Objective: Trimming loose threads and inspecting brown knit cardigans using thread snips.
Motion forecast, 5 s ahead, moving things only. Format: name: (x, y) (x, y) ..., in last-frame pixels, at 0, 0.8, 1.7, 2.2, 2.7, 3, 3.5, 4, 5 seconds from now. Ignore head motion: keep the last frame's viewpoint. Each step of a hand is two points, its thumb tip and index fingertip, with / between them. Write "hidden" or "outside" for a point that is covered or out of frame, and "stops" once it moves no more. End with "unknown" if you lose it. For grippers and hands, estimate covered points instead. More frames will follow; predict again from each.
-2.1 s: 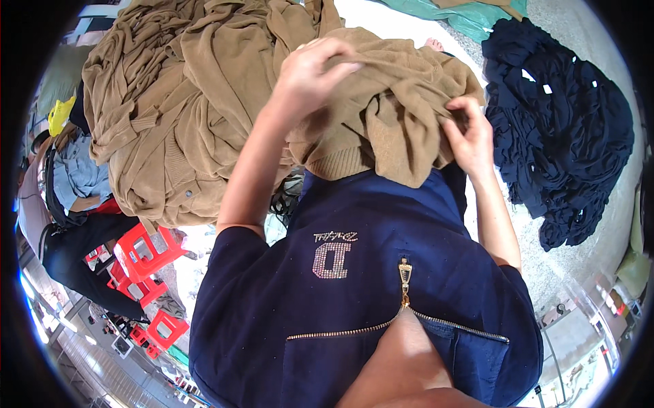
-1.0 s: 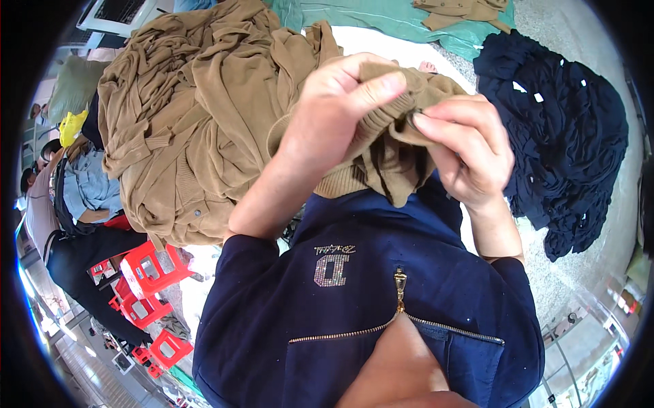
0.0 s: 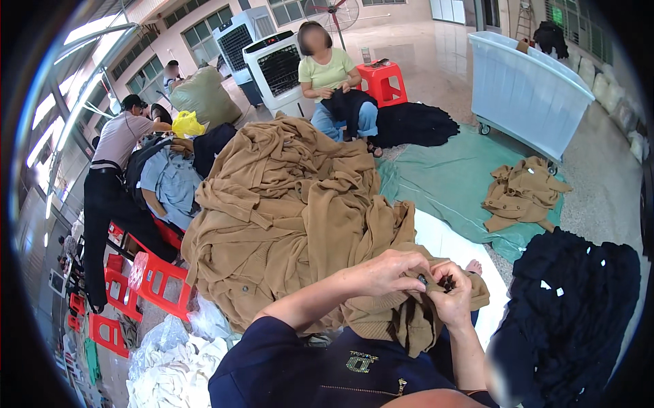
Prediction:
brown knit cardigan: (409, 311) (420, 297) (486, 222) (535, 161) (503, 195) stops
brown knit cardigan: hidden hidden (389, 235) (389, 235) (389, 235) (389, 235) (385, 241) (372, 252) (426, 273)
black thread snips: (448, 283) (442, 291) hidden hidden (496, 253) (487, 241) (451, 328) (456, 316) hidden
left hand: (423, 291)/(427, 272) (420, 280)/(418, 278) (363, 273)/(363, 271) (381, 298)/(382, 296) (393, 293)/(396, 288) (387, 283)/(384, 274) (396, 270)/(392, 258) (355, 236)/(361, 235) unknown
right hand: (423, 285)/(435, 280) (430, 290)/(439, 285) (570, 87)/(569, 90) (541, 111)/(539, 112) (538, 306)/(531, 140) (459, 249)/(456, 219) (438, 326)/(435, 324) (440, 315)/(438, 312) (596, 297)/(585, 276)

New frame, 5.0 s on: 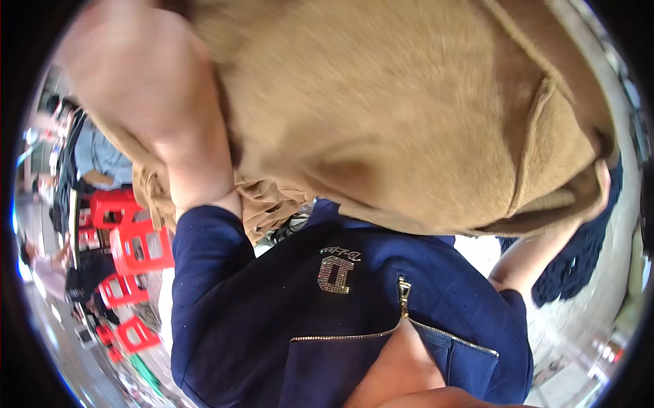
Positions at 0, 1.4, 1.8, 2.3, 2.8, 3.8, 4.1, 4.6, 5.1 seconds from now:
brown knit cardigan: (388, 112) (410, 141) (411, 143) (425, 155) (392, 158) (370, 145) (397, 140) (401, 156) (406, 148)
black thread snips: hidden (462, 168) (458, 164) (481, 170) (469, 174) (478, 118) (536, 137) (505, 152) (498, 156)
right hand: (596, 156)/(578, 130) (466, 174)/(469, 161) (461, 172)/(470, 172) (470, 168)/(479, 165) (468, 178)/(475, 166) (453, 129)/(442, 119) (520, 143)/(510, 129) (496, 155)/(491, 147) (491, 151)/(489, 135)

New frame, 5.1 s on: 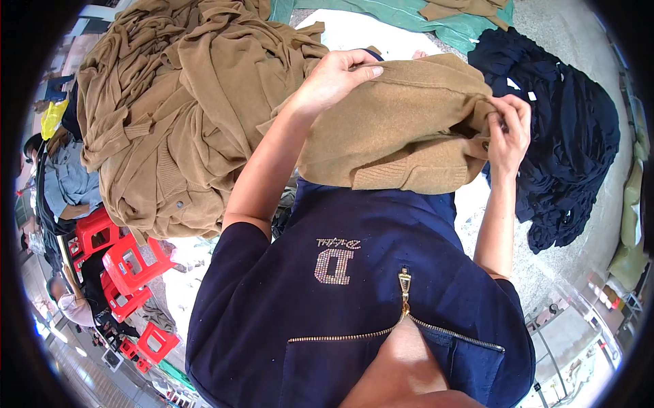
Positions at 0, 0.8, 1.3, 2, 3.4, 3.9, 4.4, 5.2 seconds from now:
brown knit cardigan: (399, 122) (418, 113) (421, 113) (389, 128) (401, 131) (393, 132) stops
black thread snips: (502, 122) (389, 148) (372, 108) (458, 135) (423, 151) (424, 134) (430, 135) (448, 166)
left hand: (380, 71)/(379, 72) (370, 117)/(383, 97) (353, 101)/(362, 81) (318, 90)/(322, 81) (405, 119)/(400, 103) (396, 137)/(394, 109) (399, 138)/(390, 116) (389, 105)/(393, 100)
right hand: (493, 115)/(491, 98) (398, 127)/(395, 116) (381, 102)/(389, 96) (441, 136)/(447, 125) (419, 130)/(416, 122) (398, 128)/(410, 122) (401, 132)/(407, 112) (425, 131)/(420, 121)

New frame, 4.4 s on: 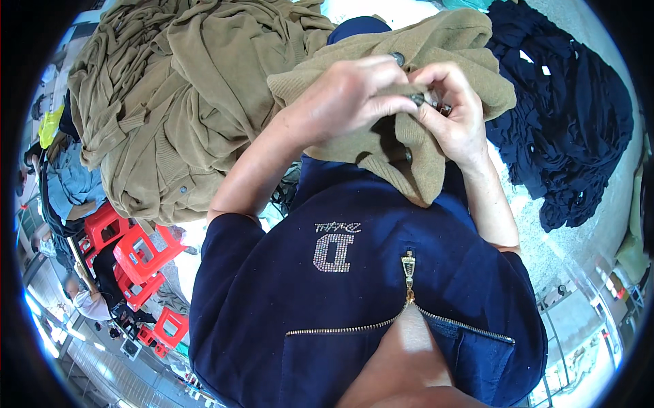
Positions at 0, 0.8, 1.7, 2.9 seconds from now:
brown knit cardigan: (404, 107) (401, 103) (399, 102) (392, 84)
black thread snips: (441, 107) (462, 143) (414, 96) (494, 98)
left hand: (407, 110)/(397, 87) (395, 74)/(399, 69) (391, 104)/(389, 76) (338, 25)/(334, 16)
right hand: (409, 103)/(415, 82) (436, 103)/(431, 93) (389, 95)/(398, 74) (483, 90)/(483, 81)

